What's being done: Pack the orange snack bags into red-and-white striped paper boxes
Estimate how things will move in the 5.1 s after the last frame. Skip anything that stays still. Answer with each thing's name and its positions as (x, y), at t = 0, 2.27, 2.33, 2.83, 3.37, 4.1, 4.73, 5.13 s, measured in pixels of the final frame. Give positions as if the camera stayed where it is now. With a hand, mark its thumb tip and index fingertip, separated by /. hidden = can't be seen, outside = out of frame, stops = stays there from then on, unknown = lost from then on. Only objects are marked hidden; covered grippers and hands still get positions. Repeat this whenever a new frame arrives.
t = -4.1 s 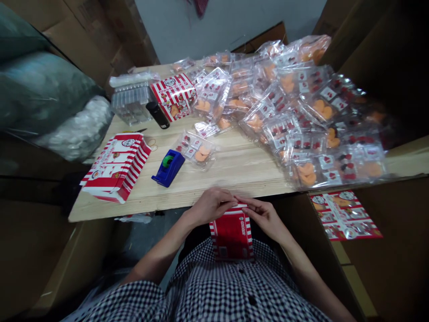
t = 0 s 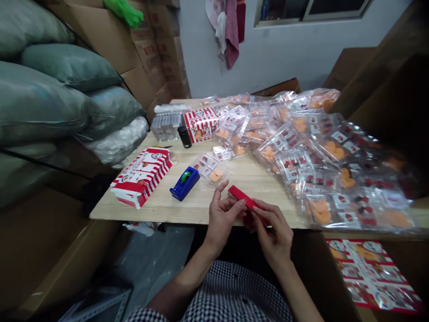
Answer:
red-and-white striped paper box: (141, 172) (141, 172) (141, 172) (144, 170) (180, 167) (252, 219) (252, 223) (246, 228)
left hand: (245, 201)/(229, 182) (245, 203)/(250, 188) (237, 196)/(240, 181) (154, 180)/(145, 178) (156, 187)/(156, 180) (250, 237)/(244, 216) (247, 234)/(251, 226) (237, 222)/(237, 215)

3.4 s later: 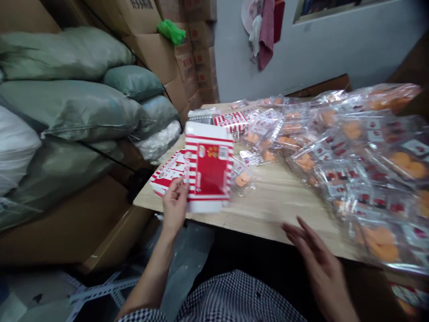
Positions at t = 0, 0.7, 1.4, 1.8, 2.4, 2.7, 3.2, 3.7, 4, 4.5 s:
red-and-white striped paper box: (208, 168) (283, 233) (283, 238) (275, 241) (273, 245) (271, 246) (271, 264) (268, 263) (265, 268) (266, 267)
left hand: (189, 186)/(189, 179) (281, 254)/(273, 228) (277, 249)/(282, 241) (266, 233)/(266, 226) (263, 223)/(263, 220) (261, 216)/(253, 200) (260, 221)/(257, 212) (252, 222)/(252, 218) (254, 223)/(253, 226) (254, 230)/(253, 219)
right hand: (294, 238)/(295, 216) (287, 235)/(296, 221) (297, 242)/(293, 231) (288, 239)/(281, 235) (286, 233)/(287, 227) (283, 231)/(287, 221) (278, 242)/(284, 227) (294, 236)/(291, 225) (288, 233)/(289, 238) (288, 234)/(290, 238)

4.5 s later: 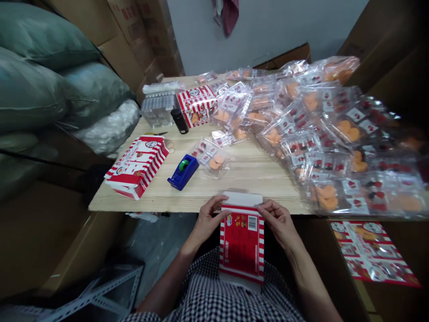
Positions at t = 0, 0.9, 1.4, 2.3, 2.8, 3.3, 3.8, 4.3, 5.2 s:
red-and-white striped paper box: (242, 241) (240, 238) (242, 246) (245, 243) (245, 247) (245, 250) (244, 250) (244, 250) (242, 240)
left hand: (229, 212)/(228, 201) (230, 197)/(231, 189) (231, 209)/(236, 206) (238, 202)/(242, 202) (238, 219)/(246, 209) (235, 226)/(241, 210) (225, 215)/(232, 210) (226, 226)/(233, 217) (178, 180)/(174, 174)
right hand: (259, 209)/(261, 212) (254, 201)/(248, 191) (260, 210)/(255, 208) (256, 204)/(248, 201) (262, 216)/(250, 209) (262, 225)/(254, 215) (262, 225)/(253, 213) (261, 223)/(252, 212) (254, 220)/(250, 214)

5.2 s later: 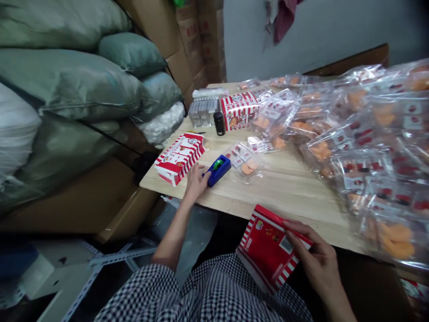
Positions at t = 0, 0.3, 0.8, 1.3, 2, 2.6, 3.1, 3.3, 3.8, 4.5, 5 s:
red-and-white striped paper box: (271, 250) (274, 250) (278, 241) (282, 201) (293, 217) (280, 232) (292, 206) (285, 205) (280, 203) (284, 207) (289, 206)
clear bag of orange snacks: (244, 162) (244, 162) (244, 162) (244, 162) (244, 162) (245, 158) (246, 155) (243, 138) (224, 189) (234, 203) (246, 187)
left hand: (214, 175)/(210, 170) (212, 173)/(208, 176) (206, 179)/(204, 183) (255, 196)/(252, 185) (281, 207)/(258, 175) (246, 164)/(239, 141) (244, 136)/(242, 135) (237, 129)/(235, 130) (216, 190)/(212, 185) (233, 201)/(232, 199) (240, 185)/(235, 176)
right hand: (289, 234)/(285, 227) (294, 237)/(293, 232) (301, 232)/(302, 225) (290, 221)/(285, 211) (304, 231)/(302, 226) (314, 212)/(316, 208) (326, 212)/(339, 212) (310, 221)/(339, 214) (272, 222)/(268, 181) (273, 224)/(267, 186) (271, 215)/(279, 180)

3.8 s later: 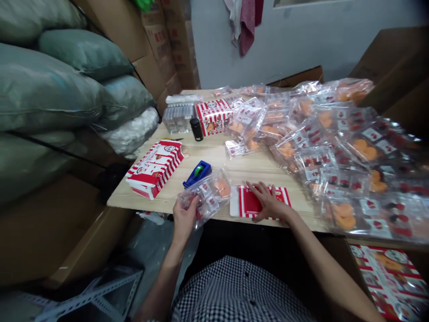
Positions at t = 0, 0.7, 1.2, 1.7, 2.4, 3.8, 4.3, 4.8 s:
red-and-white striped paper box: (259, 201) (262, 205) (266, 202) (258, 196) (260, 195) (258, 195) (261, 199) (252, 250)
clear bag of orange snacks: (206, 195) (218, 209) (228, 190) (248, 179) hidden hidden hidden hidden
left hand: (198, 198)/(193, 193) (216, 206)/(215, 204) (222, 190)/(217, 181) (242, 199)/(251, 190) (244, 187)/(252, 175) (247, 184)/(253, 177) (247, 189)/(255, 185) (242, 210)/(242, 206)
right hand: (254, 220)/(247, 182) (255, 222)/(246, 186) (253, 214)/(256, 180) (240, 210)/(270, 179) (288, 189)/(282, 176) (281, 188)/(277, 182) (282, 187)/(278, 186) (273, 220)/(271, 211)

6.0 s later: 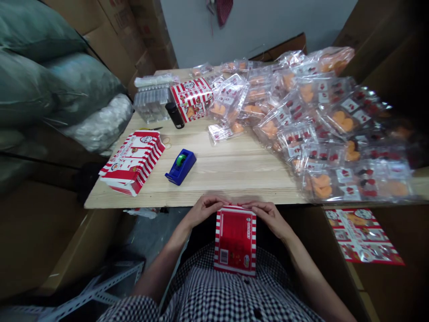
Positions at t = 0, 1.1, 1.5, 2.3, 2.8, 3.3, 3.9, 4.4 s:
left hand: (226, 206)/(231, 207) (228, 203)/(238, 199) (227, 206)/(234, 199) (231, 206)/(229, 207) (226, 203)/(232, 206) (225, 212)/(228, 206) (220, 204)/(224, 199) (176, 172)/(173, 177)
right hand: (250, 209)/(244, 209) (246, 205)/(239, 200) (245, 207)/(238, 202) (242, 207)/(242, 204) (247, 204)/(240, 204) (250, 215)/(241, 204) (241, 211)/(236, 207) (249, 214)/(243, 209)

